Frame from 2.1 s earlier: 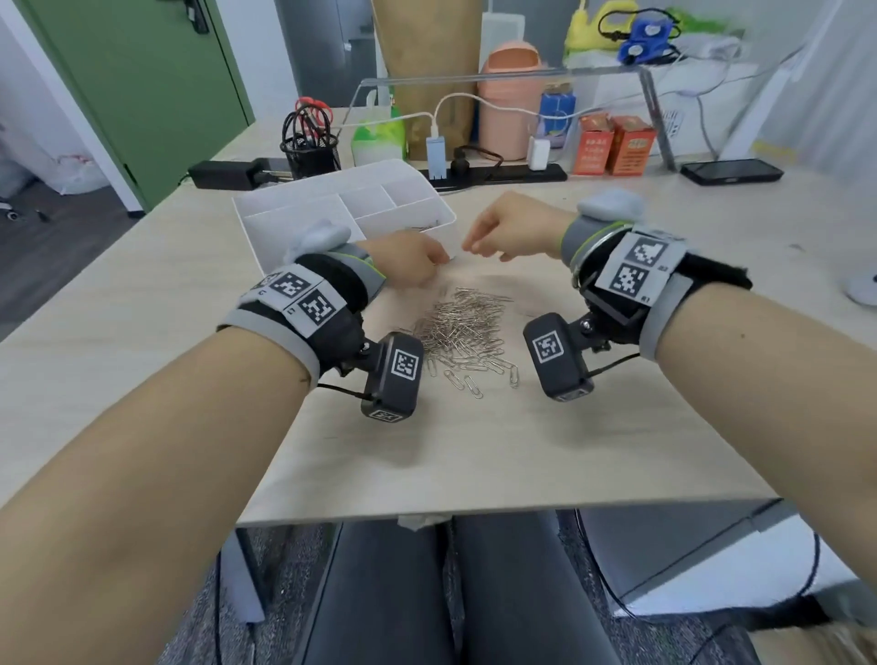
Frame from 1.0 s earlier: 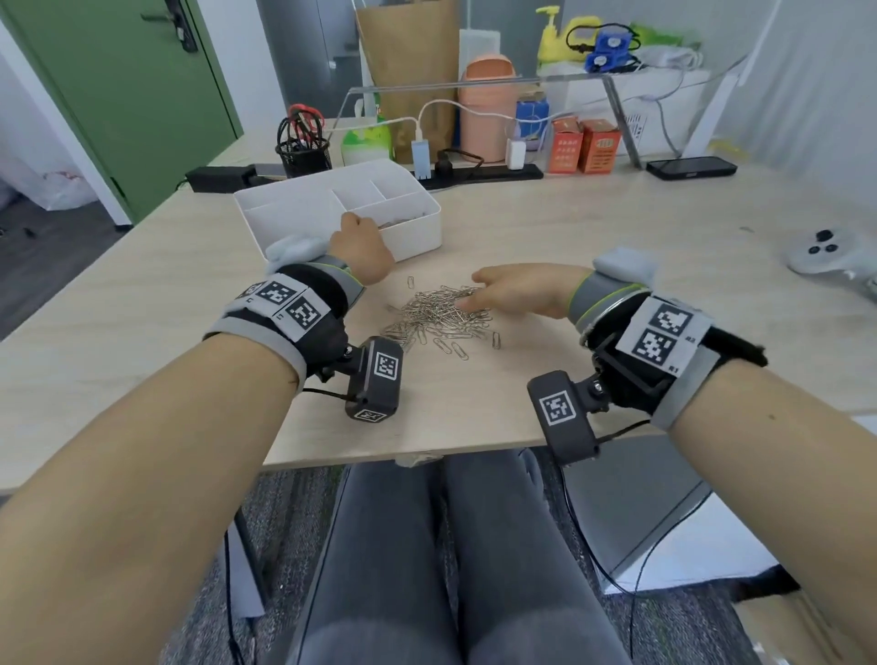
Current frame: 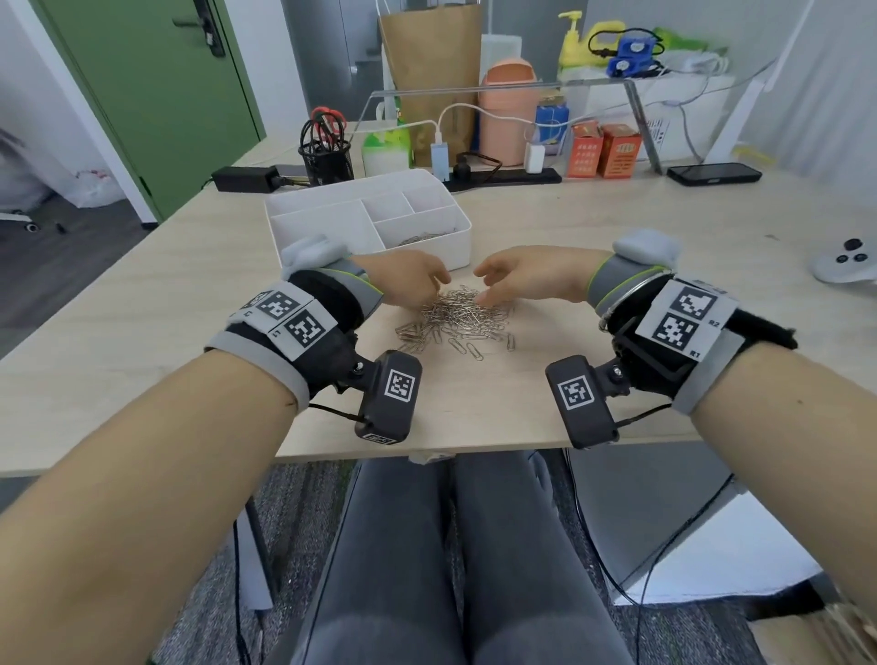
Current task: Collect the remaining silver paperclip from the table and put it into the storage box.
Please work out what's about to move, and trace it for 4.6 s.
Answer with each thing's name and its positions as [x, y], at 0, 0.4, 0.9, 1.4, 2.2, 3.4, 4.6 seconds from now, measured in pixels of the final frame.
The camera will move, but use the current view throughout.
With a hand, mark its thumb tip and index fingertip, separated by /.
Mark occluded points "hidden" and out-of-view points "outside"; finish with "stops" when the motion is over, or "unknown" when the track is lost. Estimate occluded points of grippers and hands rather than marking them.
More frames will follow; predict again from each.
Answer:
bunch of silver paperclips: [456, 321] [456, 321] [457, 313] [454, 290] [443, 273] [459, 318] [459, 318]
left hand: [429, 297]/[442, 277] [420, 361]/[406, 302] [448, 325]/[449, 302] [447, 306]/[442, 302] [438, 295]/[432, 291] [432, 221]/[444, 234] [440, 343]/[415, 315]
right hand: [474, 304]/[479, 274] [480, 346]/[489, 287] [464, 330]/[463, 303] [457, 303]/[461, 283] [446, 288]/[450, 266] [468, 222]/[463, 226] [464, 348]/[478, 308]

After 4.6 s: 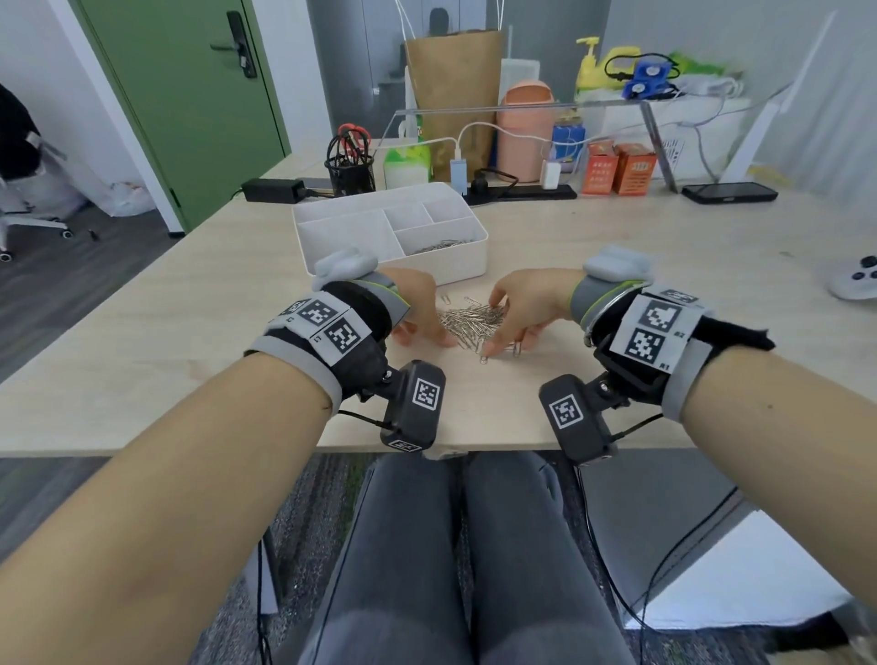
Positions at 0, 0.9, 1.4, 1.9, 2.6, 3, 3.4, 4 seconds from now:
bunch of silver paperclips: [470, 324] [471, 323] [467, 317] [469, 296] [447, 197] [467, 334] stops
left hand: [456, 347]/[432, 320] [464, 348]/[444, 319] [465, 331]/[459, 317] [461, 313]/[456, 310] [445, 219]/[436, 214] [426, 240]/[427, 237] [459, 246]/[458, 254] [436, 283]/[447, 271]
right hand: [479, 352]/[493, 315] [478, 347]/[487, 304] [476, 337]/[479, 317] [475, 316]/[474, 303] [453, 220]/[451, 209] [455, 229]/[450, 223] [469, 231]/[465, 236] [490, 321]/[471, 307]

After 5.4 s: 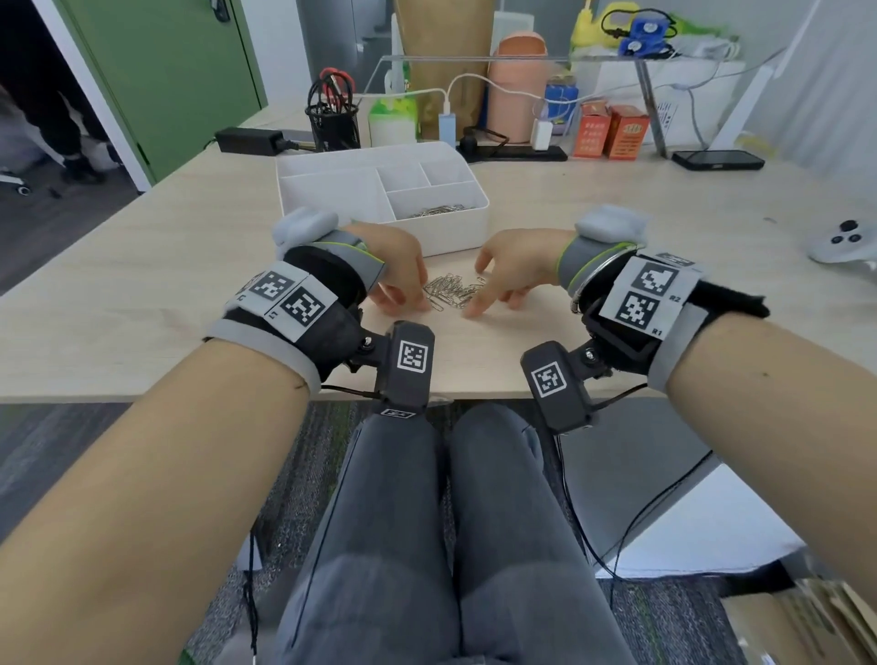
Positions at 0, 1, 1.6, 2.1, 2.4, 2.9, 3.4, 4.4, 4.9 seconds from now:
bunch of silver paperclips: [449, 289] [446, 278] [439, 169] [458, 288] [458, 288] [458, 288] [450, 287] [453, 255] [434, 258]
left hand: [433, 314]/[423, 288] [440, 289]/[435, 284] [437, 188]/[435, 186] [441, 201]/[438, 197] [429, 265]/[413, 265] [444, 290]/[446, 293] [425, 266]/[446, 265] [462, 224]/[473, 265] [447, 240]/[451, 259]
right hand: [460, 310]/[481, 281] [452, 284]/[450, 272] [440, 185]/[441, 175] [445, 193]/[443, 188] [449, 242]/[432, 244] [468, 277]/[453, 259] [468, 290]/[462, 288] [462, 250]/[458, 249] [486, 271]/[493, 260]

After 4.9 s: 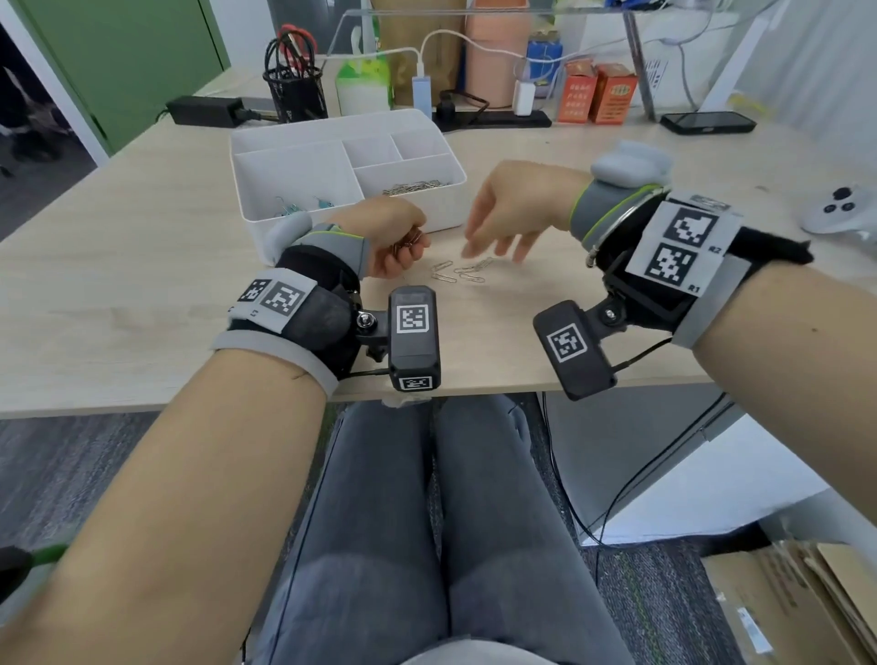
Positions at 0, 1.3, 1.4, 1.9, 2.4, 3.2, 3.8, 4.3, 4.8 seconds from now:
bunch of silver paperclips: [407, 243] [420, 247] [425, 245] [396, 246] [386, 257] [388, 255] [392, 154] [425, 172] [417, 183]
left hand: [422, 222]/[426, 243] [421, 184]/[444, 246] [415, 171]/[452, 234] [412, 226]/[419, 245] [404, 238]/[410, 255] [402, 239]/[408, 255] [392, 132]/[404, 140] [412, 125]/[427, 160] [413, 167]/[421, 144]
right hand: [464, 255]/[471, 243] [444, 209]/[440, 216] [437, 217]/[435, 220] [473, 272]/[477, 272] [469, 259]/[467, 261] [438, 270]/[446, 273] [469, 170]/[483, 163] [443, 169]/[442, 177] [430, 176]/[437, 175]

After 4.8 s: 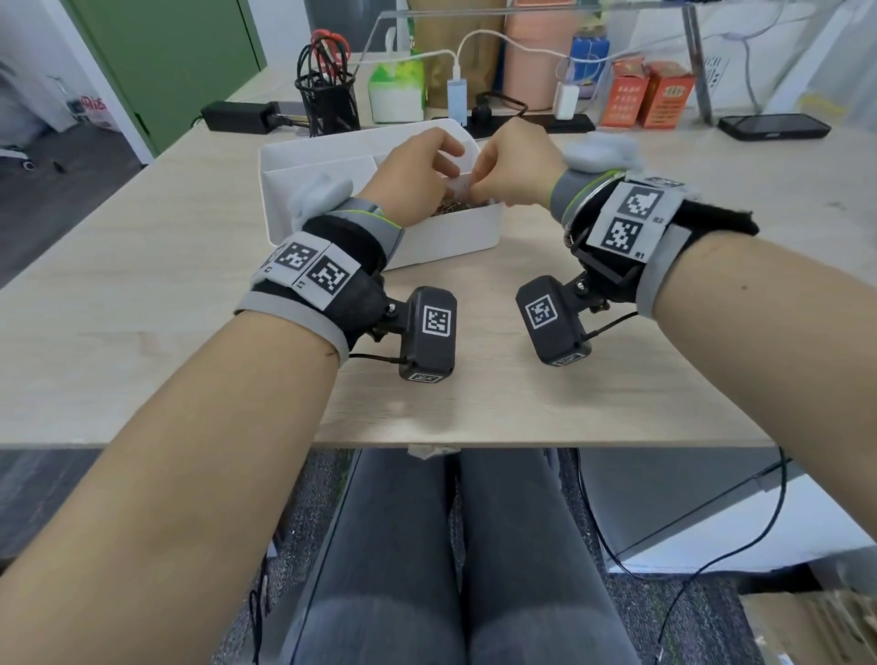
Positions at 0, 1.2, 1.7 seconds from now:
white compartment storage box: [378, 195] [395, 189] [467, 147]
left hand: [447, 186]/[456, 160] [367, 211]/[357, 225] [424, 179]/[427, 192]
right hand: [465, 195]/[472, 193] [471, 205]/[484, 216] [533, 164]/[539, 178]

